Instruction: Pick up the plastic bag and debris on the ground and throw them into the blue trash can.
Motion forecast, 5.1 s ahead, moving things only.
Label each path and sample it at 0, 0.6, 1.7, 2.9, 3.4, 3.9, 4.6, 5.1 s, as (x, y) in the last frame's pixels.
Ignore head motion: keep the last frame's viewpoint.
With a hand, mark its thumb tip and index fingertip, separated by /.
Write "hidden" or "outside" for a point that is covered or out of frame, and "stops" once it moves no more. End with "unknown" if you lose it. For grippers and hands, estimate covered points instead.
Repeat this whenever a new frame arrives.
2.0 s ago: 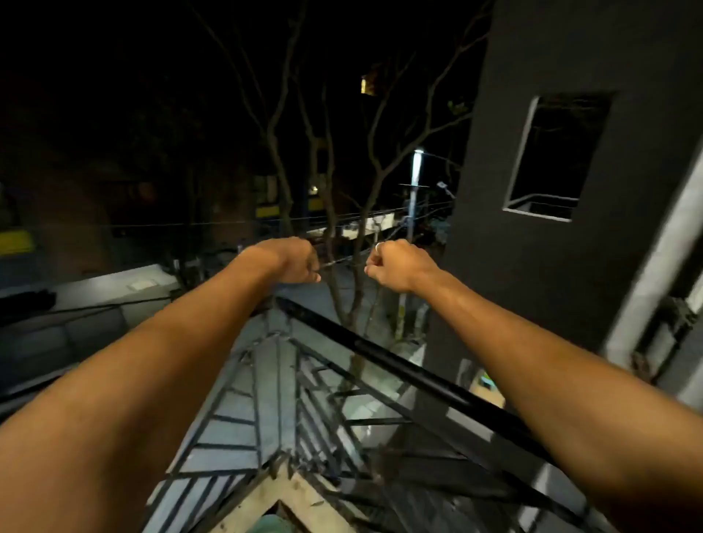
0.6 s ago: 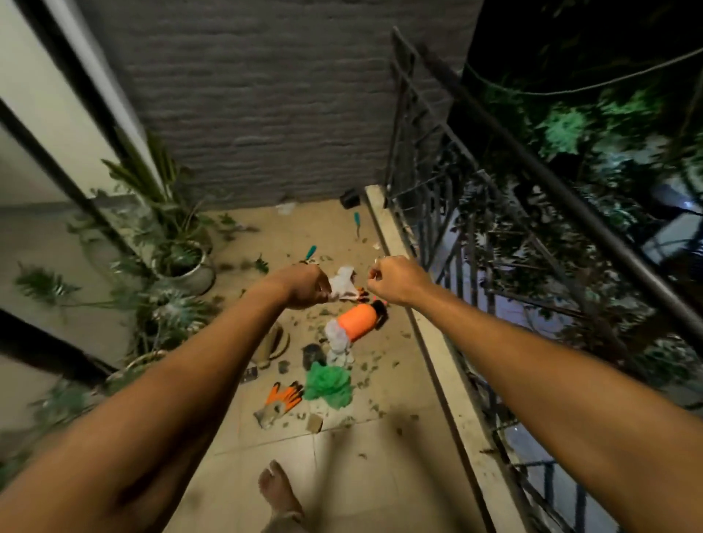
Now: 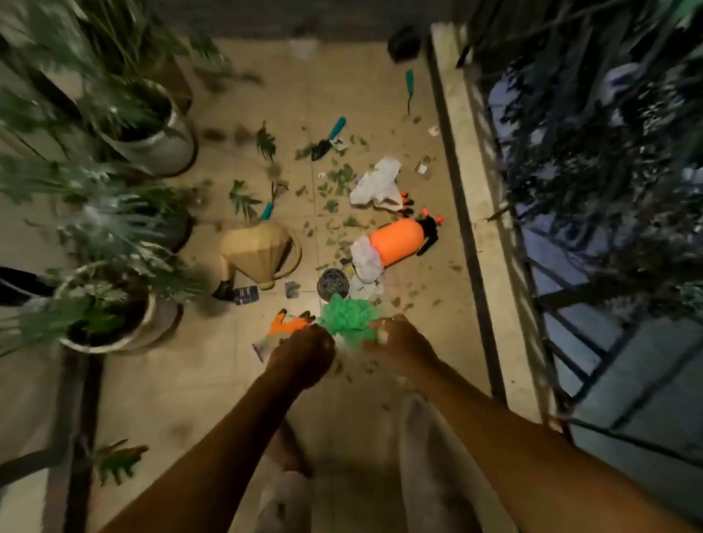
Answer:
green plastic bag: (348, 316) (339, 315) (331, 330) (306, 391) (308, 376) (289, 386) (266, 397) (267, 383)
brown cardboard square: hidden hidden hidden hidden (328, 345) (293, 368) hidden hidden
bent white wire: hidden hidden hidden (327, 341) (310, 360) (301, 363) (288, 368) hidden
folded cardboard scrap: hidden (273, 342) (273, 342) (273, 342) (273, 342) (273, 342) (283, 333) (270, 360)
left hand: (327, 347)/(327, 358) (342, 337)/(331, 319) (326, 318)/(332, 316) (306, 356)/(307, 372) (299, 351)/(298, 343) (292, 360)/(289, 351) (262, 380)/(260, 366) (256, 350)/(263, 351)
right hand: (357, 345)/(367, 328) (348, 316)/(355, 295) (338, 333)/(332, 322) (321, 368)/(326, 353) (332, 343)/(335, 336) (294, 355)/(302, 356) (285, 332)/(288, 325) (266, 364)/(264, 364)

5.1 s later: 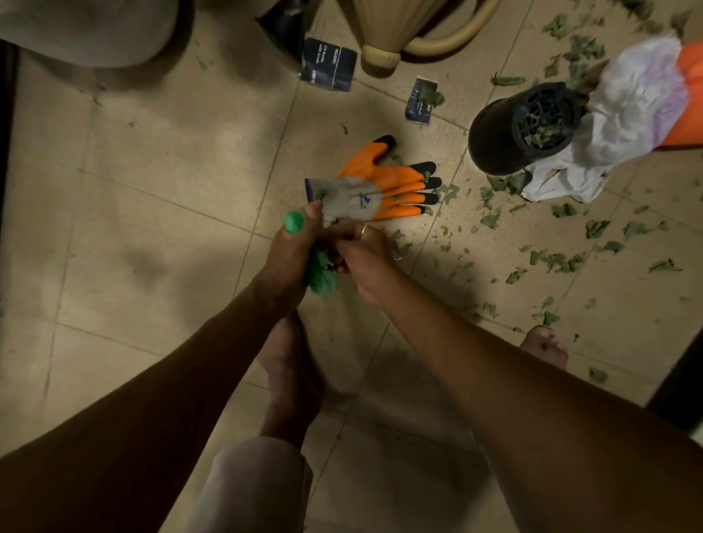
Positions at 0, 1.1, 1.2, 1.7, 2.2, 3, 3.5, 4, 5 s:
green plastic bag: (317, 271) (305, 273) (317, 261) (355, 229) (362, 229) (401, 207) (346, 273) hidden outside
small black tag: (422, 100) (422, 100) (422, 100) (418, 101) (423, 111) (438, 139) hidden hidden hidden
left hand: (327, 203)/(335, 210) (308, 205)/(314, 192) (324, 183)/(332, 184) (367, 168)/(367, 148) (383, 153)/(385, 154) (450, 85)/(445, 60) (157, 54)/outside unknown
right hand: (326, 235)/(323, 233) (326, 220)/(326, 204) (325, 211)/(329, 195) (420, 122)/(417, 94) (424, 97)/(429, 93) (432, 83)/(445, 88) unknown

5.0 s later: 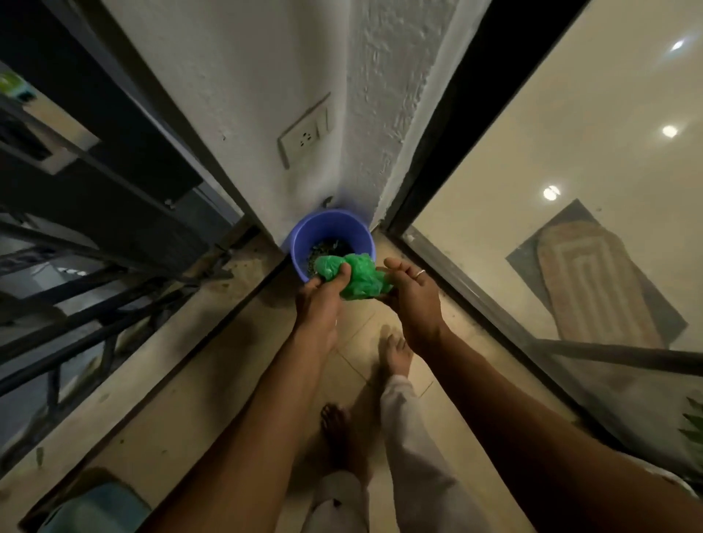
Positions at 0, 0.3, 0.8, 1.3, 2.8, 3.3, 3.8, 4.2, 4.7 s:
green plastic bag: (356, 276) (334, 259) (336, 251) (336, 251) hidden hidden hidden hidden hidden
bent white wire: hidden hidden (289, 275) (324, 268) hidden hidden hidden hidden hidden
left hand: (347, 268)/(341, 272) (333, 253)/(327, 256) (318, 244)/(311, 250) (366, 273)/(371, 268) outside outside outside outside outside
right hand: (392, 274)/(381, 269) (357, 259)/(354, 252) (354, 246)/(348, 238) (398, 274)/(393, 270) outside outside outside outside outside

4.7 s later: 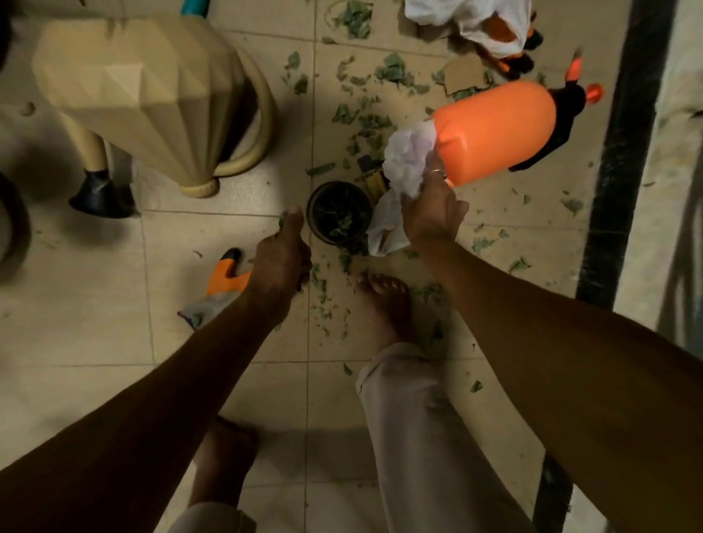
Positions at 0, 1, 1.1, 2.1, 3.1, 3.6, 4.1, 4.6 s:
white and purple plastic bag: (406, 170) (340, 221) (325, 226) (340, 204) (384, 154) (411, 124) (405, 117) (400, 111)
yellow and black tag: (372, 176) (372, 176) (372, 176) (379, 171) (367, 156) (396, 115) hidden hidden
brown and black cardboard tag: (464, 75) (464, 75) (464, 75) (464, 75) (464, 75) (463, 69) (462, 62) (461, 56)
left hand: (293, 206)/(306, 256) (343, 219)/(337, 199) (322, 216)/(321, 210) (345, 144)/(334, 177) (382, 60)/(403, 112) (414, 82)/(406, 59) (427, 44)/(418, 72) (413, 69)/(412, 59)
right hand: (406, 190)/(429, 167) (352, 234)/(351, 221) (336, 236)/(354, 202) (376, 176)/(386, 167) (375, 124)/(379, 123) (445, 66)/(435, 85) (490, 53)/(484, 67) (448, 166)/(463, 159)

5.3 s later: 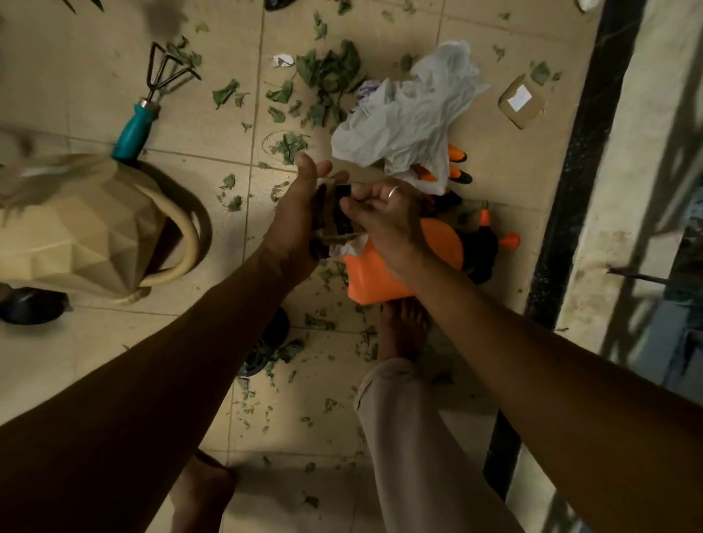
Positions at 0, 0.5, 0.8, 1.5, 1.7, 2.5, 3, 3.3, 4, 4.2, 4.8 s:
white and purple plastic bag: (346, 246) (311, 253) (290, 237) (285, 257) (327, 259) (426, 198) (409, 208) hidden hidden hidden hidden
brown and black cardboard tag: (338, 209) (298, 230) hidden hidden hidden hidden hidden hidden hidden hidden hidden
black card with brown back and white sticker: (521, 101) (521, 101) (521, 101) (521, 101) (521, 101) (513, 95) (451, 151) (362, 193) hidden hidden hidden
left hand: (305, 159)/(333, 168) (303, 174)/(319, 209) (267, 153)/(292, 188) (307, 211)/(303, 220) (336, 227)/(335, 218) (463, 154)/(459, 170) (426, 128)/(419, 177) (401, 154)/(404, 180) unknown
right hand: (343, 206)/(354, 199) (310, 217)/(299, 221) (288, 239)/(286, 214) (287, 239)/(309, 230) (343, 240)/(360, 248) (509, 111)/(524, 93) (466, 159)/(467, 151) (384, 189)/(388, 169) unknown

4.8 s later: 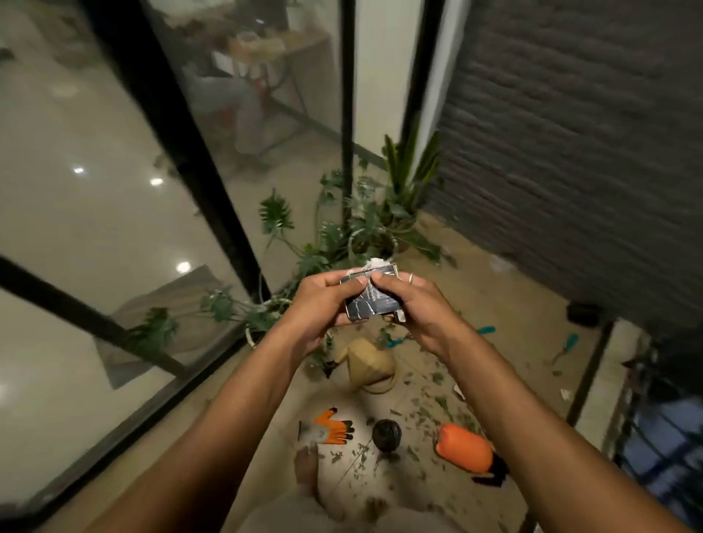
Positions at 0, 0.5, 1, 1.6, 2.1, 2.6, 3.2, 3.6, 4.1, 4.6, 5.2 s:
white and purple plastic bag: (377, 265) (168, 371) outside outside outside outside hidden hidden hidden hidden hidden
black card with brown back and white sticker: (371, 293) (189, 405) outside outside outside outside hidden hidden hidden hidden hidden
left hand: (365, 284)/(371, 277) (170, 403)/(174, 389) outside outside outside outside outside outside outside (167, 330)/(180, 331) (547, 303)/(552, 303)
right hand: (374, 279)/(364, 280) (204, 374)/(192, 371) outside outside outside outside outside outside outside (235, 331)/(236, 317) (603, 308)/(598, 296)

